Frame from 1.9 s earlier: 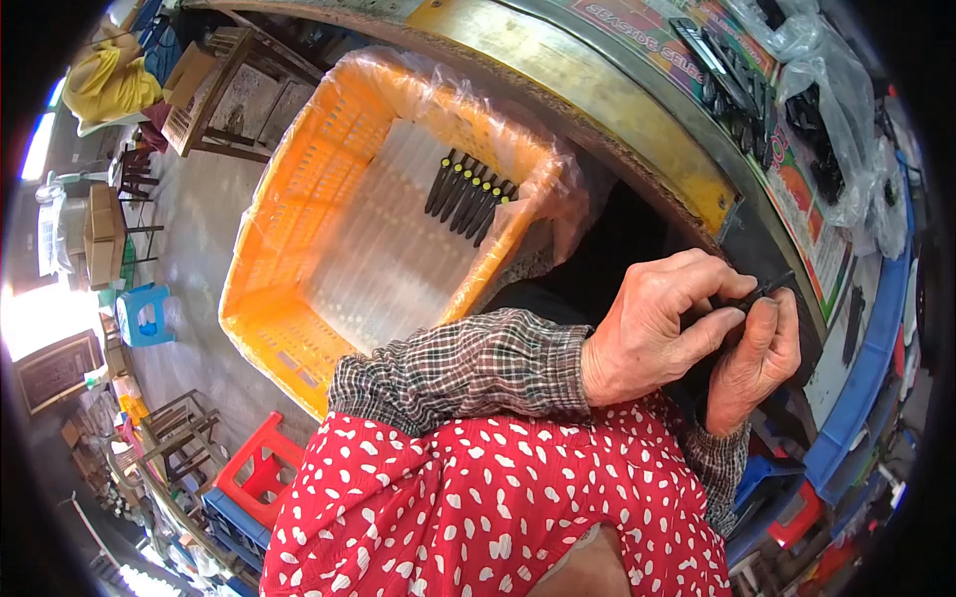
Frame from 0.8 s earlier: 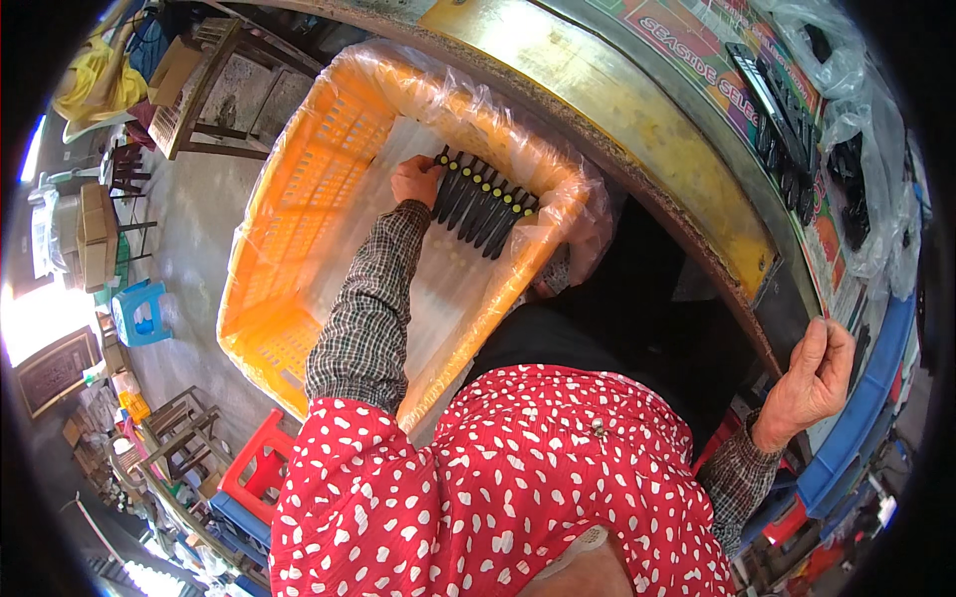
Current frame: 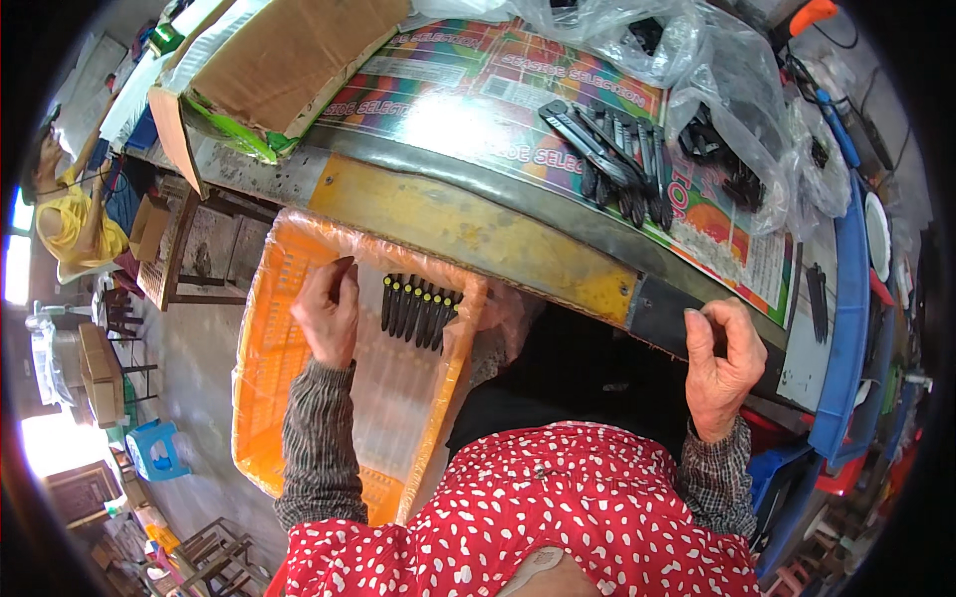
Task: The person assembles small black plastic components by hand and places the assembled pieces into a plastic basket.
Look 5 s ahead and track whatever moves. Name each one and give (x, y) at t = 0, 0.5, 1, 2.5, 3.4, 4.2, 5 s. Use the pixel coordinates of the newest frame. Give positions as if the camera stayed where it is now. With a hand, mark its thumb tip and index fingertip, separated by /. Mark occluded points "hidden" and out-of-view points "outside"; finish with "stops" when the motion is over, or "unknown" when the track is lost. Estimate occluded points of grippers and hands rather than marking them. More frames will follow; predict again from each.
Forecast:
black plastic compass leg: hidden hidden (846, 313) (828, 289) (804, 279) stops
black plastic compass leg: (586, 137) (586, 137) (550, 108) hidden hidden hidden hidden
left hand: (351, 270)/(347, 260) (559, 139)/(545, 134) (558, 115)/(508, 125) (530, 129)/(518, 117) (631, 46)/(642, 31) (619, 44)/(620, 29) (618, 44)/(624, 32)
right hand: (690, 311)/(707, 320) (685, 323)/(702, 327) (689, 344)/(710, 341) (811, 316)/(819, 315) (770, 291)/(786, 275) stops

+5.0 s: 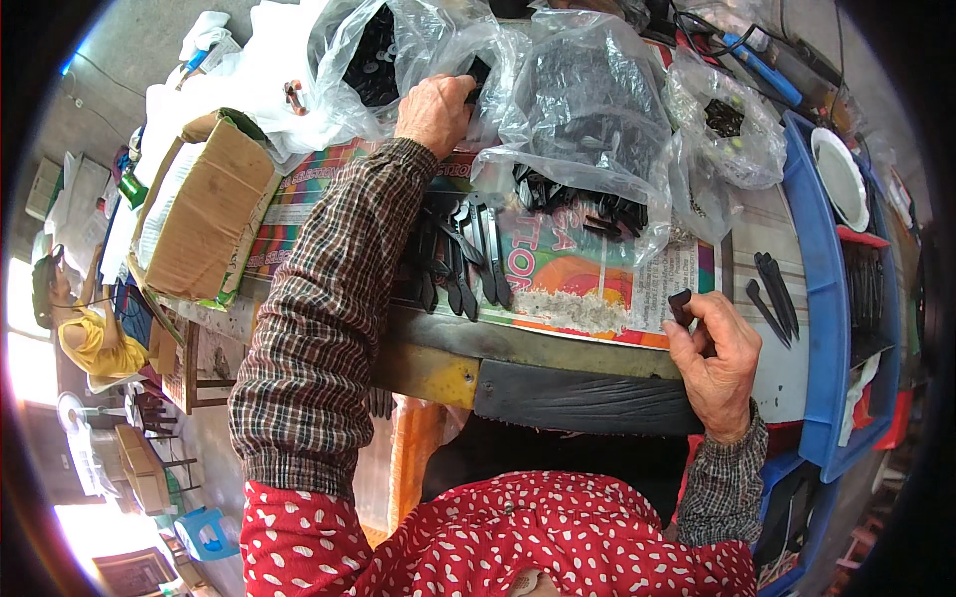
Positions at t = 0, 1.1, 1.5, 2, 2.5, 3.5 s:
black plastic compass leg: (684, 312) (686, 310) (688, 310) (685, 299) (681, 292) (607, 417)
black plastic compass leg: hidden hidden hidden (436, 82) (436, 87) (517, 368)
small black disc with stem: hidden (463, 97) (466, 99) (462, 99) (488, 166) (558, 391)
left hand: (467, 105)/(472, 88) (466, 108)/(460, 93) (466, 110)/(463, 92) (457, 94)/(457, 98) (449, 96)/(445, 98) (541, 384)/(536, 369)
right hand: (672, 325)/(682, 304) (673, 323)/(686, 303) (674, 325)/(687, 306) (677, 322)/(691, 298) (676, 317)/(690, 300) (602, 438)/(604, 417)

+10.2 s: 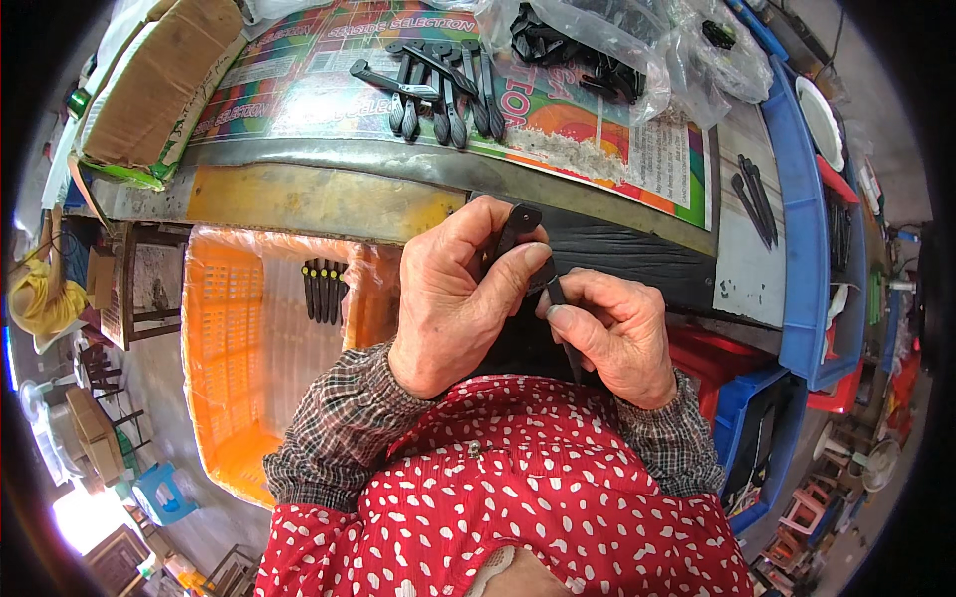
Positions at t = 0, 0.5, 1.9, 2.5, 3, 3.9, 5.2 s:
black plastic compass leg: (511, 234) (504, 233) (491, 297) (525, 308) (534, 313) (537, 308) (546, 322)
small black disc with stem: (542, 270) (537, 273) (557, 262) (552, 266) (552, 268) (553, 279) (579, 289)
left hand: (539, 250)/(533, 244) (534, 248)/(534, 246) (495, 297)/(507, 293) (522, 313)/(527, 306) (536, 310)/(544, 306) (540, 316)/(540, 311) (548, 341)/(553, 331)
right hand: (554, 314)/(547, 308) (551, 316)/(540, 311) (554, 320)/(544, 277) (547, 328)/(542, 273) (543, 329)/(543, 269) (554, 320)/(547, 285) (570, 294)/(575, 296)

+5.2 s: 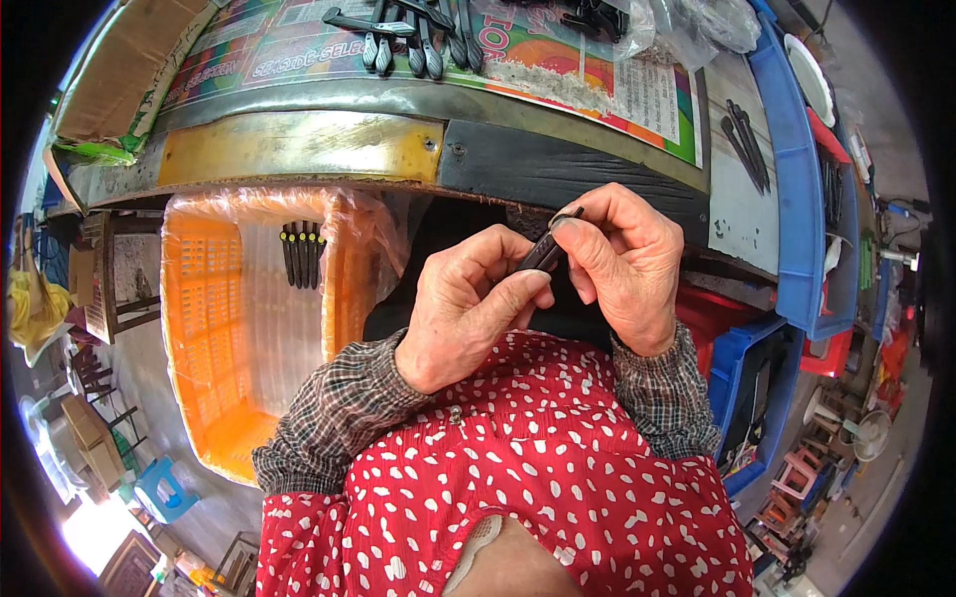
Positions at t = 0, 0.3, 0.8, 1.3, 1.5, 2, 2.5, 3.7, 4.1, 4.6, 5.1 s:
black plastic compass leg: (541, 258) (545, 251) (538, 242) (506, 203) (456, 160) (350, 123) (350, 138) (350, 130) (382, 153) (497, 217) (537, 241)
black plastic compass leg: (535, 257) (538, 248) (534, 240) (502, 202) (451, 161) (348, 121) (349, 136) (348, 127) (380, 150) (495, 214) (536, 238)
small black disc with stem: (569, 219) (566, 221) hidden hidden hidden (368, 96) (367, 111) (365, 105) (397, 128) (514, 200) (555, 230)
black round hinge cap with handle: hidden hidden hidden hidden hidden hidden hidden outside (444, 27) (560, 163) (583, 209)
left hand: (538, 277)/(542, 268) (541, 267)/(545, 257) (544, 255)/(542, 257) (516, 221)/(520, 218) (471, 180)/(476, 179) (348, 132)/(358, 129) (349, 142)/(356, 136) (350, 141)/(357, 139) (378, 167)/(394, 165) (490, 230)/(505, 230) (533, 257)/(544, 254)
right hand: (559, 223)/(565, 227) (559, 228)/(564, 233) (557, 230)/(559, 231) (522, 190)/(530, 190) (474, 133)/(487, 133) outside outside outside outside (578, 134)/(574, 129) (607, 190)/(598, 172)

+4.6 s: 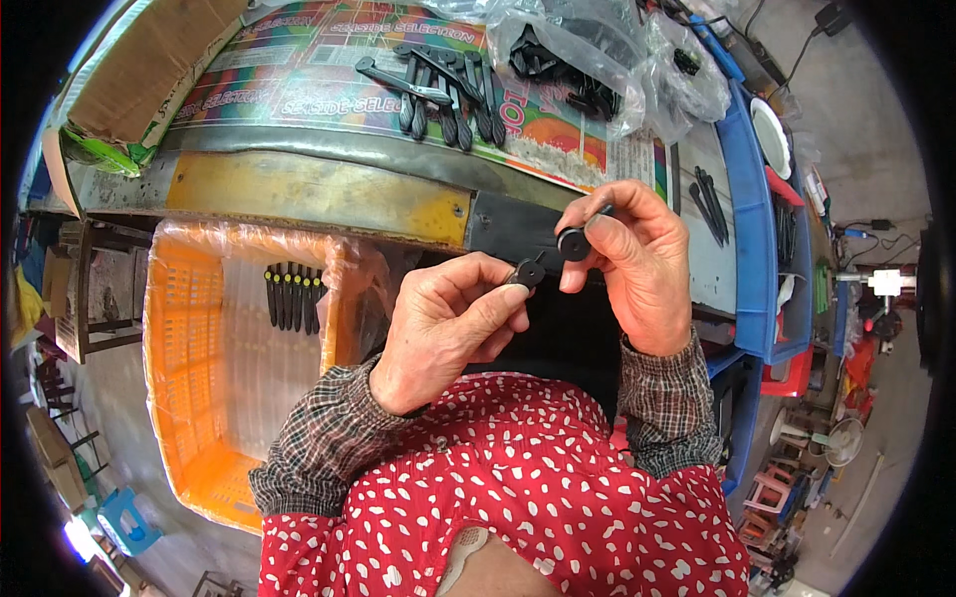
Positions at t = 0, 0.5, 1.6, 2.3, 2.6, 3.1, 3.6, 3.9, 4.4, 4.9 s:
black plastic compass leg: (518, 281) (550, 301) (558, 327) (558, 339) (550, 341) (552, 334) (547, 317) (548, 297) (554, 288) (561, 286)
black plastic compass leg: (517, 278) (549, 298) (557, 325) (557, 337) (548, 339) (551, 333) (546, 316) (547, 296) (552, 286) (560, 284)
small black disc with stem: (533, 267) (564, 291) hidden hidden hidden hidden hidden hidden hidden hidden
black round hinge cap with handle: (577, 240) (589, 276) (585, 313) (577, 325) (566, 329) (569, 324) (564, 308) (564, 288) (569, 279) (575, 276)
left hand: (515, 292)/(523, 291) (548, 314)/(554, 310) (548, 340)/(558, 325) (560, 346)/(559, 348) (554, 345)/(554, 352) (556, 339)/(555, 346) (550, 327)/(550, 325) (550, 306)/(548, 305) (557, 297)/(558, 297) (564, 294)/(564, 295)
right hand: (594, 220)/(587, 212) (610, 262)/(600, 246) (595, 311)/(593, 294) (583, 304)/(573, 302) (574, 309)/(567, 312) (575, 306)/(566, 306) (649, 258)/(649, 240) (666, 195)/(670, 182) (666, 115)/(662, 107) (646, 103)/(644, 98)

